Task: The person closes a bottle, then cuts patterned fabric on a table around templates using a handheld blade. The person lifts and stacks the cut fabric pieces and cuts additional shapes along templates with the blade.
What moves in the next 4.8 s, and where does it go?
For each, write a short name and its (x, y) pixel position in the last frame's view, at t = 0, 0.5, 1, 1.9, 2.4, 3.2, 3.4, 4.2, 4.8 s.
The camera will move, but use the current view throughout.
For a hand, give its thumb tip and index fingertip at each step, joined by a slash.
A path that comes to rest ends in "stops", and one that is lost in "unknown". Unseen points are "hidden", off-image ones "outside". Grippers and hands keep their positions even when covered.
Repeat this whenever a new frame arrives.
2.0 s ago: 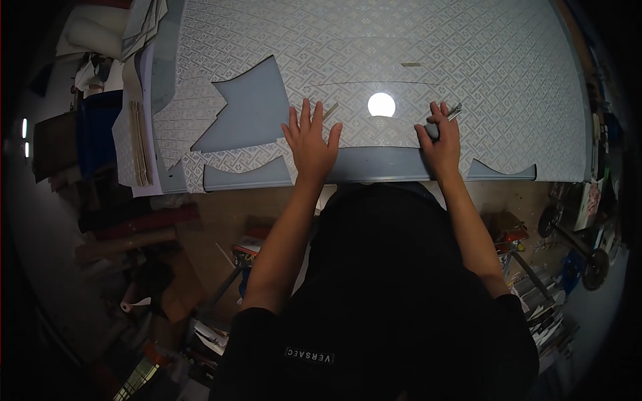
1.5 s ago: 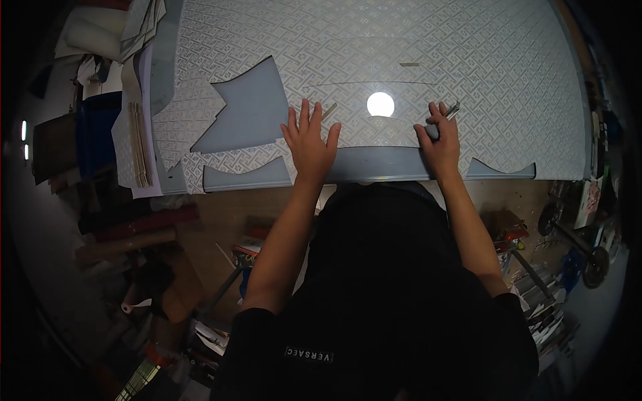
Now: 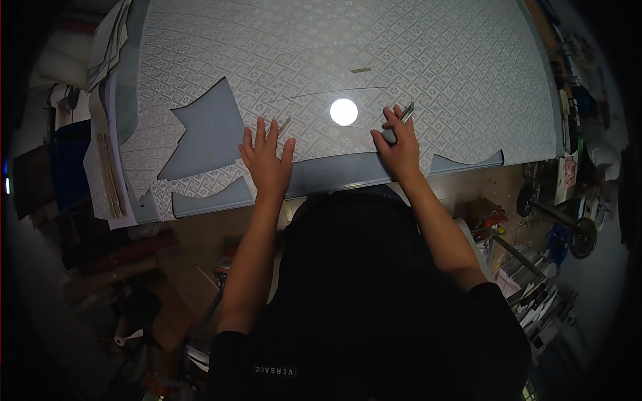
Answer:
grey utility knife: (398, 122) (399, 123) (398, 123) (415, 138) (424, 147) (403, 145) stops
clear plastic template: (325, 90) (326, 90) (321, 93) (323, 92) (324, 91) (339, 92) stops

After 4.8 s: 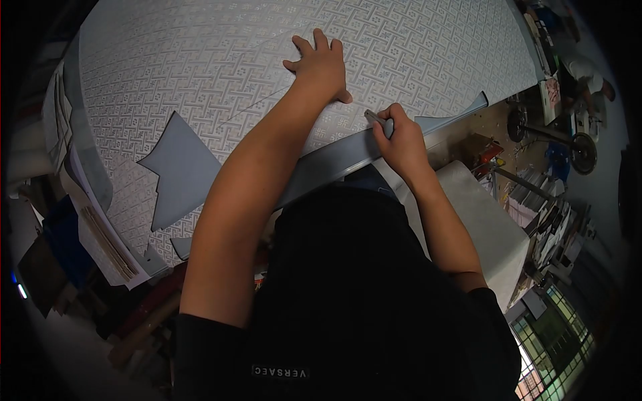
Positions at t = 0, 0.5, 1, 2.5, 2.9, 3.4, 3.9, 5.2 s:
grey utility knife: (378, 122) (376, 116) (352, 21) (337, 13) (336, 12) (327, 18) (326, 20) (262, 28)
clear plastic template: (294, 85) (292, 85) (287, 86) (293, 82) (290, 83) (284, 90) (282, 91) (278, 88)
left hand: (344, 97)/(331, 42) (344, 96)/(330, 40) (343, 97)/(330, 40) (337, 97)/(331, 35) (342, 98)/(331, 34) (339, 99)/(324, 38) (340, 98)/(320, 44) (283, 84)/(235, 75)
right hand: (375, 124)/(383, 118) (370, 119)/(382, 114) (346, 25)/(353, 16) (336, 22)/(331, 14) (334, 19)/(330, 12) (323, 23)/(328, 15) (321, 24)/(328, 17) (265, 35)/(258, 28)

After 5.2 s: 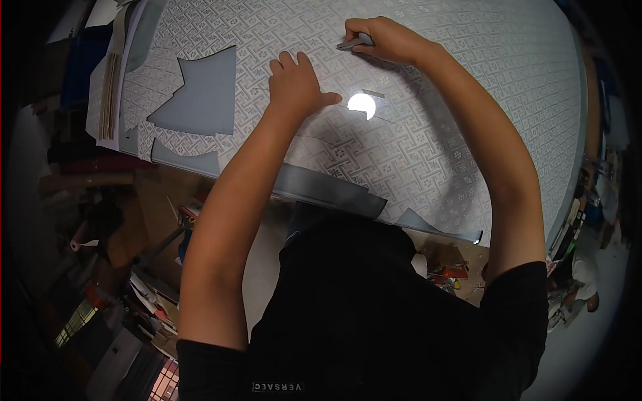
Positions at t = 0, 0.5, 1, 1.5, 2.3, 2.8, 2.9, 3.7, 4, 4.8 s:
grey utility knife: (356, 41) (291, 31) (290, 33) (283, 35) (321, 31) (383, 181) (385, 180) (375, 180) (358, 167) (336, 155)
left hand: (333, 99)/(304, 60) (335, 97)/(295, 53) (336, 97)/(292, 53) (334, 97)/(293, 53) (332, 95)/(296, 60) (347, 135)/(332, 91) (347, 142)/(332, 89) (351, 140)/(330, 77) (348, 137)/(331, 79) (311, 124)/(318, 81)
right hand: (353, 49)/(353, 39) (289, 41)/(287, 31) (287, 41)/(289, 31) (283, 42)/(281, 32) (314, 37)/(321, 27) (384, 189)/(383, 180) (385, 187)/(385, 178) (377, 185)/(378, 180) (362, 173)/(362, 167) (343, 158)/(339, 153)

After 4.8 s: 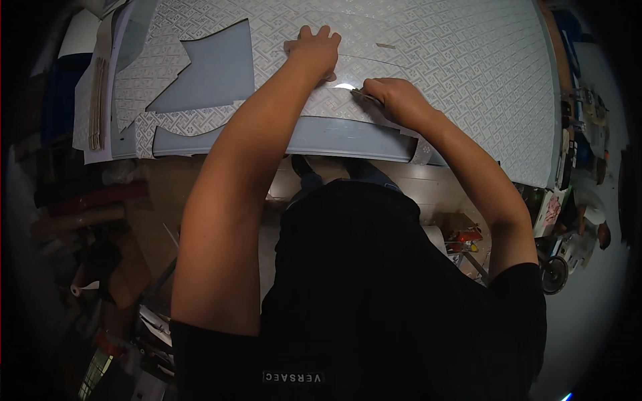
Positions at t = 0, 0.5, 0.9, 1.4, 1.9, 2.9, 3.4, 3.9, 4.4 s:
grey utility knife: (367, 97) (336, 86) (335, 86) (292, 95) (292, 100) (280, 98) (274, 52) (273, 26) (272, 21)
clear plastic template: (341, 56) (339, 57) (337, 53) (333, 56) (338, 57) (316, 51) (327, 47) stops
left hand: (333, 79)/(333, 42) (324, 71)/(324, 38) (284, 82)/(322, 39) (290, 79)/(326, 36) (288, 82)/(322, 40) (284, 80)/(317, 50) (308, 49)/(328, 30) (312, 32)/(328, 20) (317, 31)/(330, 21)
right hand: (374, 98)/(371, 95) (343, 84)/(338, 81) (342, 85)/(342, 81) (299, 93)/(291, 92) (297, 101)/(289, 94) (278, 99)/(284, 93) (271, 57)/(278, 52) (270, 30)/(278, 24) (268, 20)/(277, 15)

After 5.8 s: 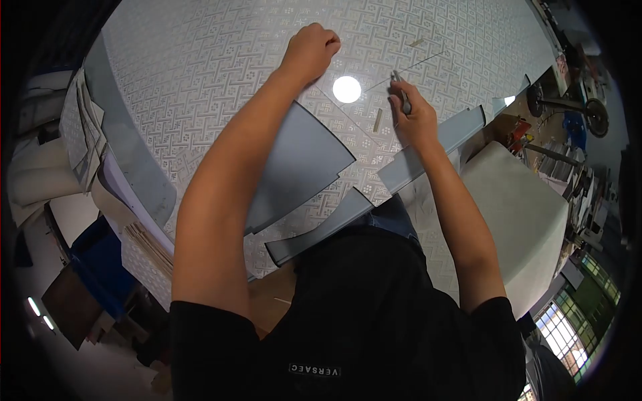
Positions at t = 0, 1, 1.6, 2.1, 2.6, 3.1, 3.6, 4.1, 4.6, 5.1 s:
grey utility knife: (401, 92) (494, 51) (496, 51) (438, 21) (452, 22) (489, 43) (487, 49) stops
clear plastic template: (376, 80) (488, 41) (491, 37) (497, 37) (497, 37) (477, 31) outside outside outside outside
cut patterned fabric piece: (373, 84) (411, 63) (398, 67) (393, 76) (389, 78) (282, 128) (273, 142) stops
left hand: (337, 50)/(333, 48) (401, 49)/(378, 51) (414, 29)/(403, 26) (414, 29)/(404, 27) (415, 30)/(405, 30) (332, 31)/(296, 10) (384, 37)/(355, 15) (352, 35)/(311, 25) outside outside
right hand: (391, 97)/(395, 82) (490, 56)/(492, 43) (492, 55)/(494, 45) (438, 26)/(435, 17) (445, 28)/(442, 20) (484, 48)/(488, 36) (483, 54)/(484, 41) stops

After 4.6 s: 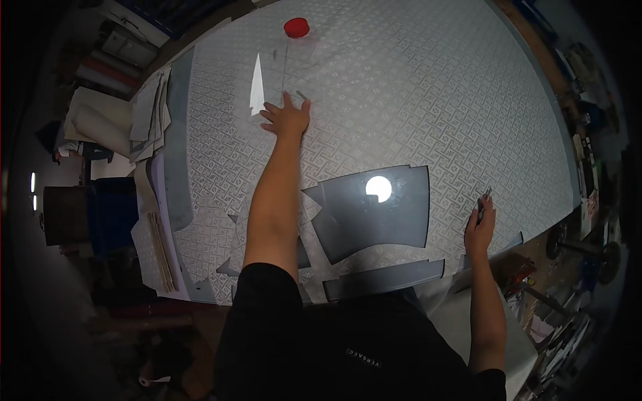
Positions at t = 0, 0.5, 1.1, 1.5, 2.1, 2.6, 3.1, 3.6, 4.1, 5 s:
grey utility knife: (483, 206) (481, 205) (490, 210) (480, 218) (520, 186) (527, 209) stops
clear plastic template: (283, 75) (373, 61) (492, 152) (491, 158) (502, 196) (492, 197) (490, 200) (495, 199) stops
left hand: (309, 103)/(284, 93) (395, 99)/(375, 83) (475, 191)/(478, 167) (471, 201)/(469, 178) (498, 234)/(498, 213) (456, 244)/(451, 228) (459, 242)/(449, 227) (466, 240)/(455, 223) stops
right hand: (476, 211)/(482, 199) (476, 212)/(481, 200) (480, 214)/(491, 201) (474, 231)/(479, 214) (512, 202)/(516, 179) (514, 220)/(523, 202) (513, 222)/(522, 216) stops

